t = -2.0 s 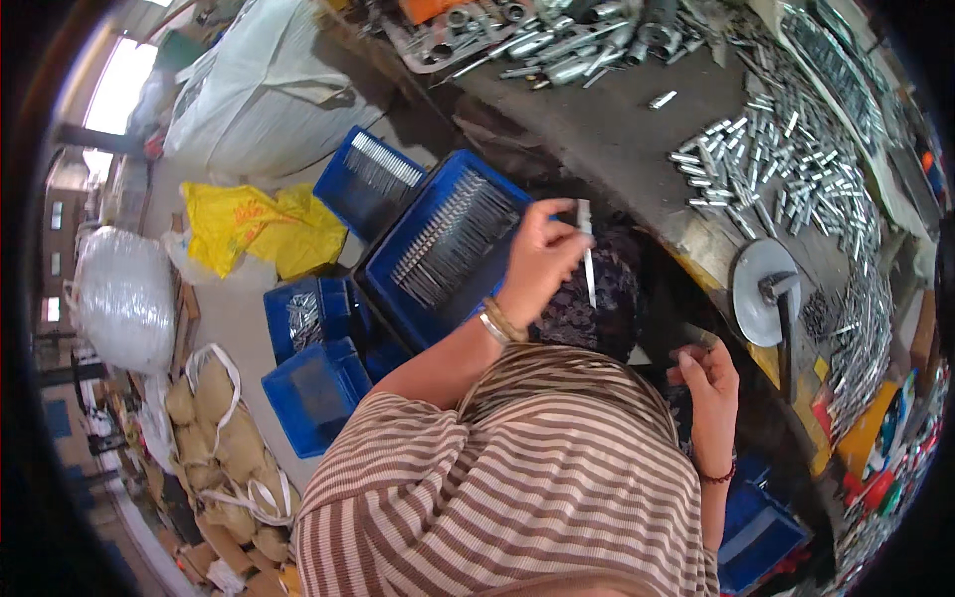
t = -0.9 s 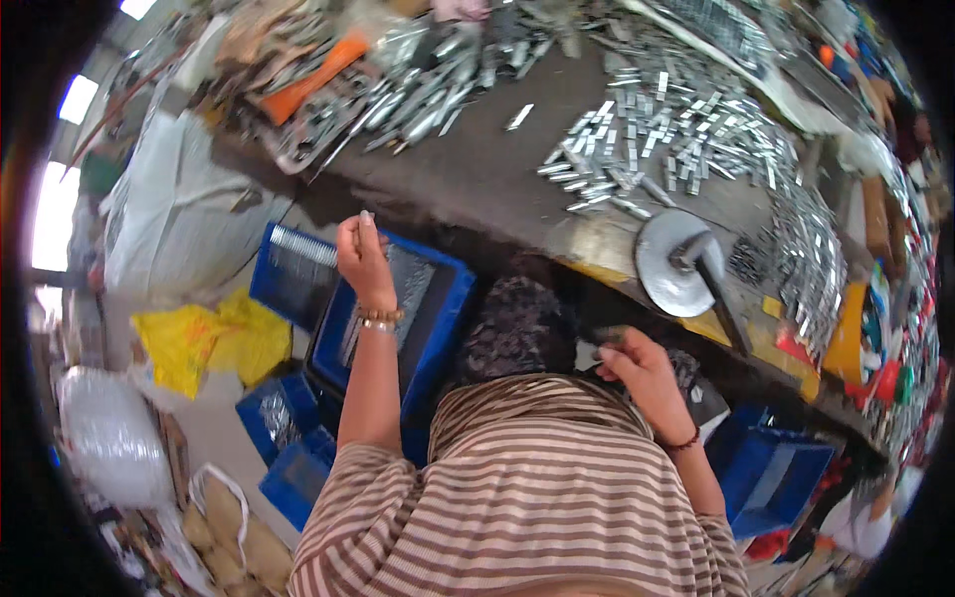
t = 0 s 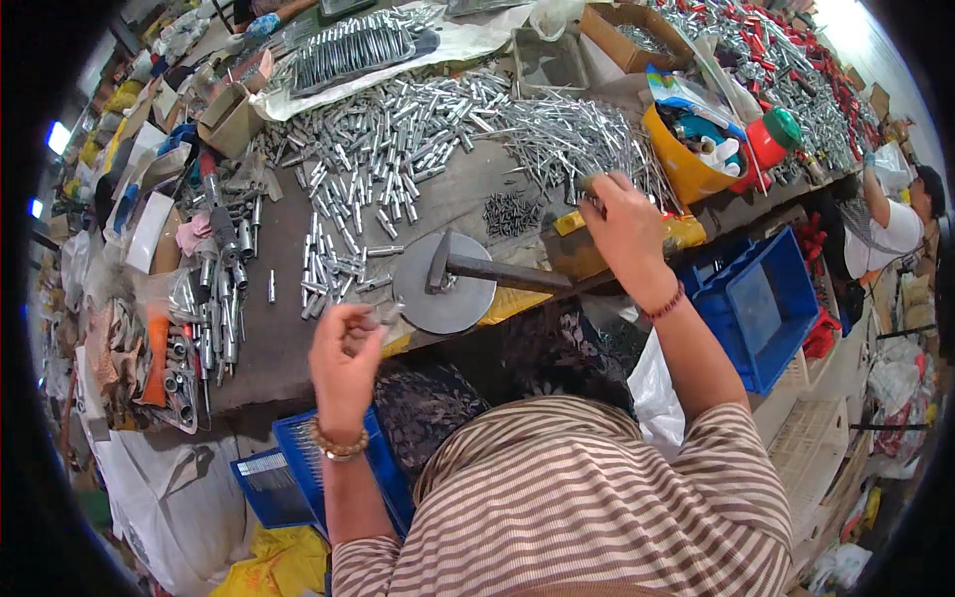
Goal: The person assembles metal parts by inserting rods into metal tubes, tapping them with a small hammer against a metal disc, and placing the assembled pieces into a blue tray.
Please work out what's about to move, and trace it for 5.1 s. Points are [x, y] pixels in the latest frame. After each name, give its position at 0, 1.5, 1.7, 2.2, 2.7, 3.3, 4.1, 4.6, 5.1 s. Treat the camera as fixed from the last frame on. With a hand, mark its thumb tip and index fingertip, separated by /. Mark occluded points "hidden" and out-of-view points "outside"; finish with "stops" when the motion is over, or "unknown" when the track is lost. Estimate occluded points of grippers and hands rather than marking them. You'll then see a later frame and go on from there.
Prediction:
small hammer: [489, 270] [489, 270] [489, 270] [489, 270] [489, 270] [489, 270] [458, 263] [475, 289] [474, 298]
short metal tube: [382, 316] [434, 309] stops
left hand: [380, 331]/[366, 312] [425, 319]/[424, 307] [426, 321]/[425, 309] [430, 325]/[430, 312] [425, 327]/[427, 314] [430, 323]/[430, 312] stops
right hand: [583, 205]/[589, 196] [488, 308]/[491, 299] [488, 305]/[491, 299] [484, 312]/[483, 306] [528, 228]/[532, 217] [464, 306]/[472, 294] [485, 290]/[473, 274] [517, 313]/[497, 292] [516, 315]/[501, 300]

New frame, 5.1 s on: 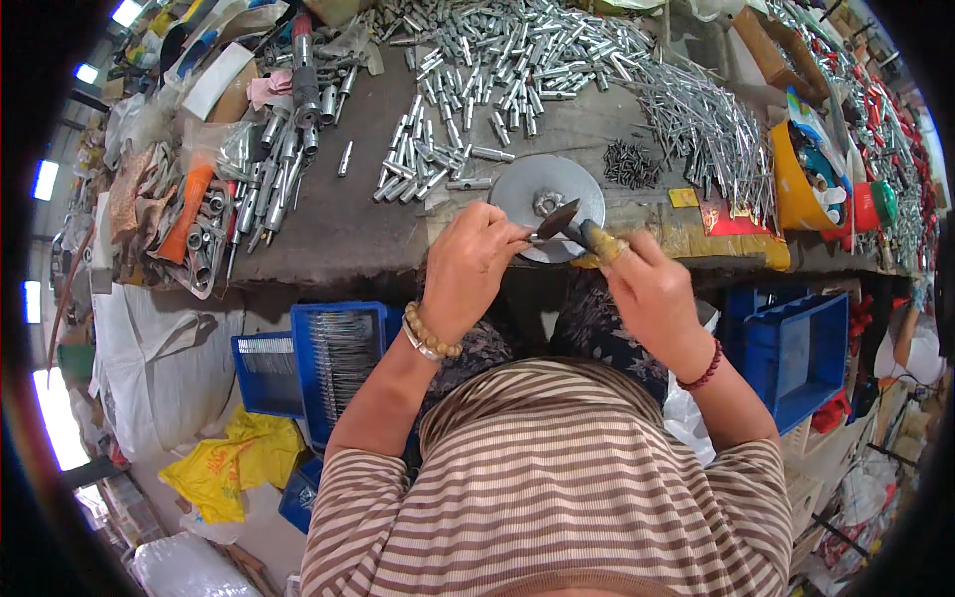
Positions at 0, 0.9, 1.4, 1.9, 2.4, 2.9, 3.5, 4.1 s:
small hammer: [576, 234] [590, 207] stops
short metal tube: [527, 237] [526, 239] [458, 259] [316, 368] [335, 346] hidden hidden hidden
thin metal rod: [561, 240] [547, 282] [489, 317] hidden hidden hidden hidden hidden
short metal tube: [345, 158] [345, 158] [345, 158] [345, 158] [345, 158] [345, 158] [341, 146] [501, 213]
left hand: [516, 246]/[520, 231] [512, 262]/[500, 225] [467, 280]/[441, 250] [324, 369]/[311, 368] [340, 335]/[331, 341] [274, 283]/[271, 284] [344, 156]/[336, 138] [487, 216]/[492, 201]
right hand: [610, 267]/[602, 246] [560, 313]/[575, 309] [517, 338]/[518, 322] [528, 331]/[520, 322] [535, 325]/[524, 315] [525, 333]/[527, 330] [616, 272]/[630, 272] [698, 171]/[691, 163]

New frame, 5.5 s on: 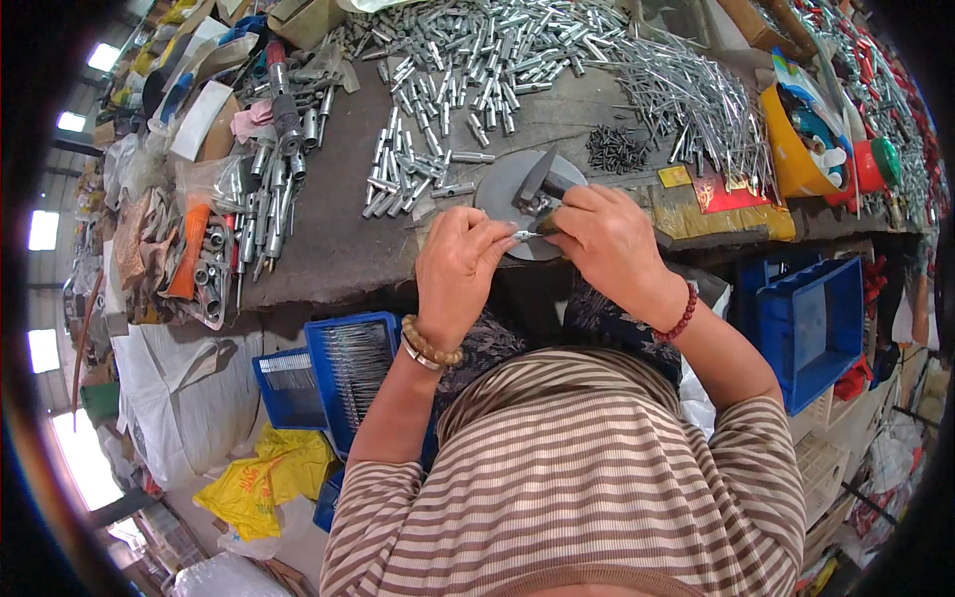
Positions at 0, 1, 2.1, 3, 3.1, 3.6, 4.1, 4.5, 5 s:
small hammer: [554, 184] [554, 184] [554, 184] [577, 209] [565, 224] [593, 217] [559, 190] [579, 189] [579, 189]
short metal tube: [519, 236] [518, 238] [518, 234] [521, 234] [521, 234] [520, 237] [520, 238] [516, 233] [486, 251]
thin metal rod: [537, 234] [559, 234] [533, 235] [558, 229] [550, 232] [561, 234] [555, 235] [548, 268] [518, 299]
left hand: [506, 242]/[506, 230] [506, 245]/[509, 230] [496, 241]/[501, 232] [507, 243]/[511, 227] [507, 241]/[510, 227] [505, 245]/[509, 229] [506, 246]/[511, 231] [501, 259]/[492, 223] [496, 275]/[465, 238]
right hand: [560, 238]/[563, 229] [630, 177]/[638, 167] [540, 237]/[540, 227] [602, 239]/[592, 213] [606, 254]/[591, 227] [609, 255]/[597, 241] [588, 228]/[588, 207] [565, 288]/[587, 276] [535, 323]/[537, 313]

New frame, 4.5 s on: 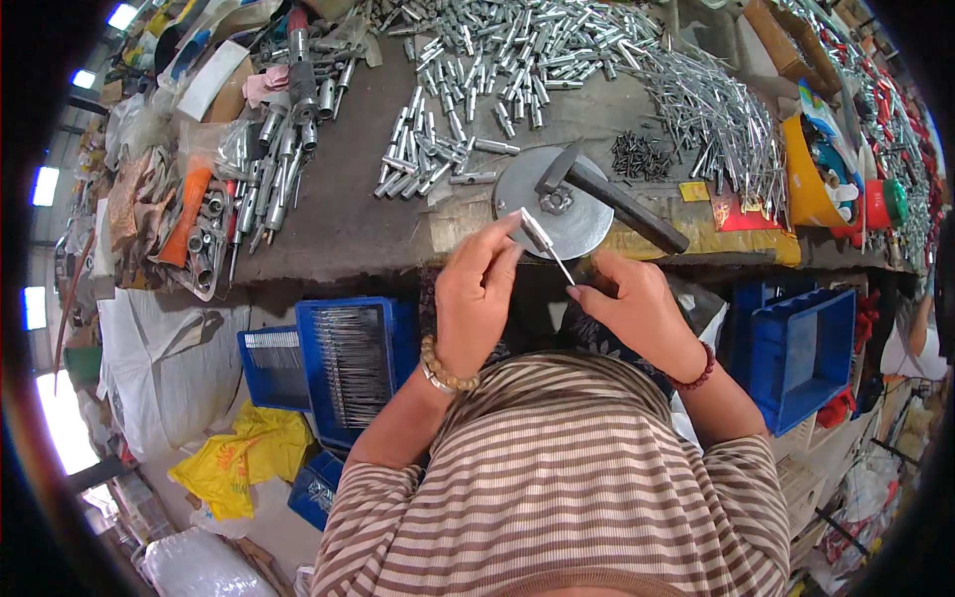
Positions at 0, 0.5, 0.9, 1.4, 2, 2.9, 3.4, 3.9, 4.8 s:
short metal tube: [534, 228] [501, 243] [349, 330] [332, 354] [378, 286] [419, 267] [357, 352] [337, 342] hidden
thin metal rod: [563, 267] [528, 296] [385, 344] [398, 343] [423, 342] [461, 308] [389, 369] hidden hidden
left hand: [515, 254]/[510, 215] [509, 269]/[479, 227] [357, 332]/[341, 329] [338, 349]/[323, 350] [383, 308]/[361, 268] [423, 286]/[406, 256] [368, 349]/[353, 345] [343, 341]/[332, 342] [384, 202]/[376, 175]
right hand: [577, 290]/[599, 280] [543, 322]/[545, 312] [545, 323]/[538, 307] [522, 334]/[516, 326] [441, 364]/[439, 358] [480, 333]/[491, 316] [515, 336]/[513, 326] [517, 332]/[505, 321] [520, 323]/[535, 318]

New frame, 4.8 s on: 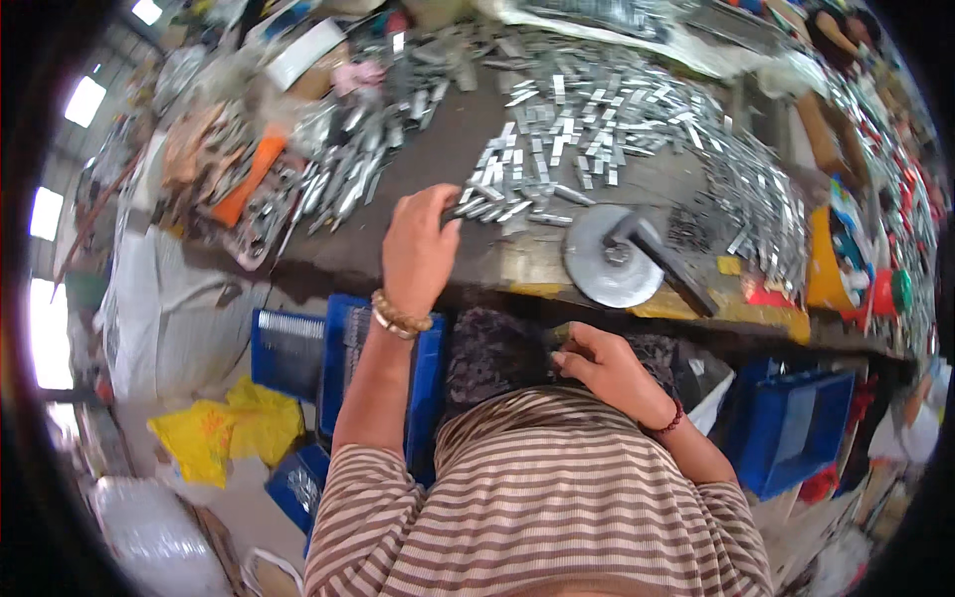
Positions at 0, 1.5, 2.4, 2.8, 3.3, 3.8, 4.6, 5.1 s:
small hammer: [660, 257] [660, 257] [660, 257] [660, 257] [660, 257] [660, 257] [648, 250] [649, 279]
short metal tube: [454, 210] [577, 276] [580, 279] [585, 280] [585, 277] [586, 273] [594, 278] [587, 274]
left hand: [453, 221]/[453, 194] [568, 282]/[574, 267] [569, 284]/[575, 270] [572, 283]/[577, 270] [570, 280]/[574, 271] [573, 280]/[573, 271] [583, 283]/[584, 274] [575, 282]/[578, 270]
right hand: [557, 356]/[569, 354] [627, 301]/[638, 293] [621, 286]/[628, 283] [673, 250]/[685, 245] [604, 268]/[608, 256] [606, 274]/[603, 248] [665, 281]/[669, 258] [667, 313]/[668, 286]

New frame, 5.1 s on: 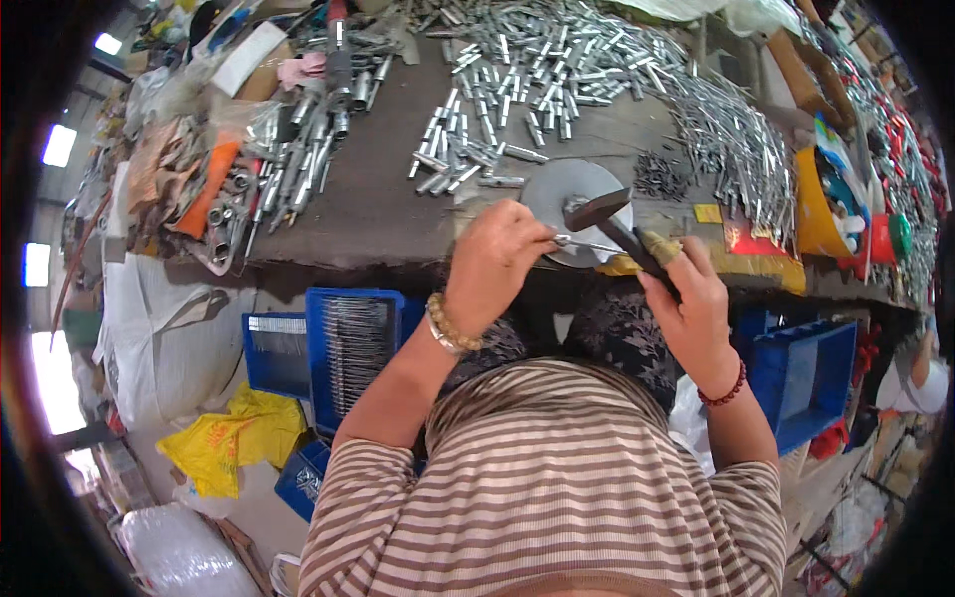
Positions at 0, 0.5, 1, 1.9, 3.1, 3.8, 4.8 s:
small hammer: [624, 239] [611, 244] [610, 210] [619, 212] stops
short metal tube: [560, 239] [565, 241] [572, 246] [559, 247] [347, 339] hidden hidden
thin metal rod: [594, 246] [604, 239] [606, 245] [571, 298] hidden hidden hidden
short metal tube: hidden hidden hidden hidden hidden [473, 195] [550, 231]
left hand: [547, 248]/[549, 235] [547, 247]/[552, 234] [563, 252]/[558, 242] [541, 264]/[525, 221] [354, 331]/[341, 335] [469, 204]/[465, 186] [545, 239]/[541, 227]
right hand: [649, 275]/[647, 246] [650, 286]/[640, 267] [645, 254]/[646, 233] [572, 312]/[582, 317] [556, 325]/[546, 314] [543, 333]/[551, 334] [731, 192]/[722, 187]

